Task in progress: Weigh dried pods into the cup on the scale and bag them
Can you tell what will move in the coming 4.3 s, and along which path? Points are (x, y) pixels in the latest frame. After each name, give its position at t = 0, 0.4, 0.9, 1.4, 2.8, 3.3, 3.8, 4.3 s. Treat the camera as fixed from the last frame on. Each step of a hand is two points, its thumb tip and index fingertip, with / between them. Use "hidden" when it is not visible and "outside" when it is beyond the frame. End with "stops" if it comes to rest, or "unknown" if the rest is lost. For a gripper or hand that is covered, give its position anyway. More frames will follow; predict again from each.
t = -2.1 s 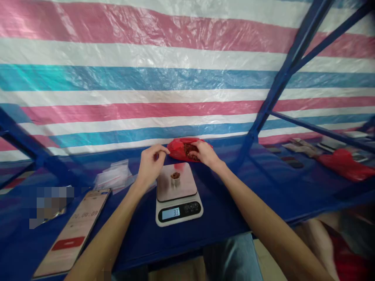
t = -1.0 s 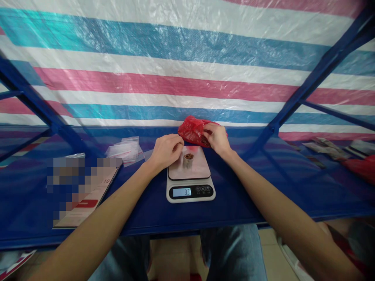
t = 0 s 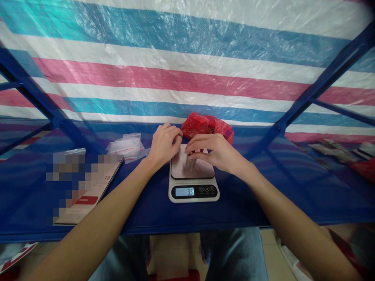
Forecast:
right hand: (189, 156)/(186, 157) (190, 154)/(188, 154) (191, 153)/(189, 152) (197, 141)/(195, 144) (196, 148)/(193, 151) (181, 154)/(183, 156) (183, 153)/(182, 157) (198, 143)/(196, 147)

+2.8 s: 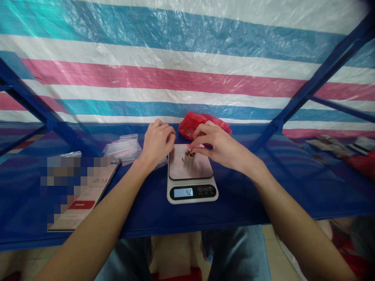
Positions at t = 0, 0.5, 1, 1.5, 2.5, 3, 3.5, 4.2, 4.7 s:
pinch of dried pods: hidden hidden hidden hidden hidden hidden (208, 121) (189, 150) (189, 149)
right hand: (194, 148)/(191, 151) (179, 155)/(181, 157) (181, 153)/(180, 157) (196, 143)/(194, 147) (207, 133)/(200, 135) (204, 136)/(198, 136) (212, 120)/(205, 119) (194, 148)/(188, 156) (195, 149)/(184, 153)

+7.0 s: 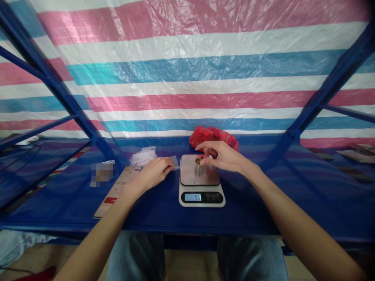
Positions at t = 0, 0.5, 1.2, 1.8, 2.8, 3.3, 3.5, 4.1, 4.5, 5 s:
small clear zip bag: (172, 163) (191, 135) (194, 140) (195, 143) (193, 145) (194, 141) (191, 146) (190, 150) (189, 154) (189, 158)
left hand: (173, 166)/(172, 173) (194, 138)/(188, 144) (192, 143)/(191, 149) (193, 141)/(193, 143) (185, 147)/(202, 135) (187, 146)/(203, 139) (199, 153)/(206, 143) (188, 147)/(201, 139) (193, 150)/(202, 146) (191, 152)/(198, 148)
right hand: (198, 163)/(197, 151) (198, 148)/(188, 139) (198, 148)/(196, 150) (195, 151)/(191, 154) (201, 152)/(197, 151) (204, 146)/(201, 149) (202, 150)/(198, 149) (196, 159)/(188, 156) (191, 162)/(187, 161) (195, 163)/(184, 159)

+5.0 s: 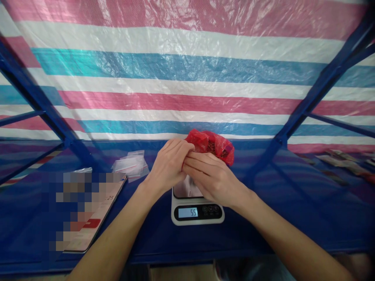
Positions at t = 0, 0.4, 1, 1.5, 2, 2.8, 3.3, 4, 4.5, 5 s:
red plastic bag of dried pods: (211, 145) (211, 145) (206, 146) (218, 150) (245, 154) (247, 151) stops
small clear plastic cup: (195, 172) (195, 172) (195, 172) (195, 172) (195, 172) (194, 170) (188, 155) (180, 150) (172, 148) (183, 155)
small clear zip bag: (185, 168) (184, 171) (172, 151) (173, 153) (172, 153) (175, 154) (178, 155) (175, 155) (171, 154) (166, 149)
left hand: (186, 159)/(195, 154) (188, 161)/(197, 158) (173, 148)/(176, 149) (173, 149)/(177, 150) (172, 149)/(176, 149) (178, 151)/(180, 151) (180, 156)/(181, 153) (178, 155)/(177, 152) (178, 152)/(176, 149) unknown
right hand: (192, 172)/(178, 168) (189, 175)/(180, 177) (219, 147)/(220, 129) (246, 145)/(241, 138) (271, 142)/(267, 129) (195, 176)/(193, 167) (187, 160)/(187, 153) (179, 155)/(180, 152) (175, 146)/(171, 148) (170, 144)/(168, 147)

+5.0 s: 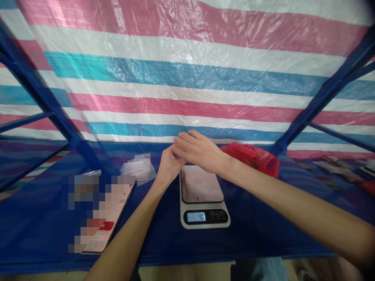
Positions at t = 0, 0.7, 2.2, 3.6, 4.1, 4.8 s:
small clear plastic cup: (191, 161) (206, 171) (201, 181) stops
small clear zip bag: (175, 155) (168, 149) (181, 160) (156, 166) stops
right hand: (180, 151)/(178, 153) (206, 175)/(204, 165) (216, 152)/(211, 148) (227, 150)/(222, 147) (231, 149)/(225, 145) (232, 148)/(225, 148)

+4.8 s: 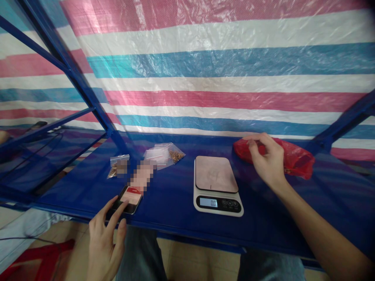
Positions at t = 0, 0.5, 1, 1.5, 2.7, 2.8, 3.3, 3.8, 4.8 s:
smartphone: (134, 190) (136, 191) (147, 191) (156, 182) (209, 145) (209, 147) stops
left hand: (123, 220)/(127, 203) (129, 206)/(129, 189) (137, 217)/(132, 192) (153, 191)/(162, 164) (212, 151)/(216, 142) (213, 153)/(217, 142) (193, 141)/(195, 139) (195, 146)/(195, 141) (200, 153)/(197, 135)
right hand: (251, 141)/(243, 140) (252, 141)/(243, 141) (253, 141)/(244, 141) (258, 139)/(249, 140) (264, 136)/(254, 138) (266, 136)/(256, 137) (262, 137)/(253, 139) (264, 137)/(253, 139) (230, 150)/(224, 142)

